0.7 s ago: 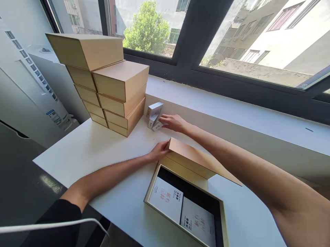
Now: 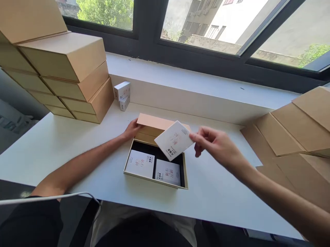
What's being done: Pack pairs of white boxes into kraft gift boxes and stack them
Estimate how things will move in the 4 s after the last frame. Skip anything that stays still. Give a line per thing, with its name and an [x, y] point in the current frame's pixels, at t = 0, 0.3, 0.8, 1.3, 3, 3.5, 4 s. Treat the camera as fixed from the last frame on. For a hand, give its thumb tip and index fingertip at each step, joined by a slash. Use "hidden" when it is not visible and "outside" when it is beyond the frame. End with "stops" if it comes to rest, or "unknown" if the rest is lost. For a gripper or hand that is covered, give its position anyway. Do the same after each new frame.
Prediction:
small white printed box: [174, 141] [171, 169] [162, 170] [163, 171] hidden hidden hidden
kraft gift box: [157, 158] [158, 157] [157, 158] [156, 155] [166, 166] outside [57, 21]
left hand: [147, 124]/[145, 122] [147, 125]/[145, 121] [148, 123]/[145, 121] [148, 123]/[145, 120] [148, 201]/[161, 160] outside outside
right hand: [187, 134]/[198, 143] [183, 171]/[192, 182] [163, 182]/[155, 165] [155, 179]/[158, 176] [186, 180]/[188, 165] unknown

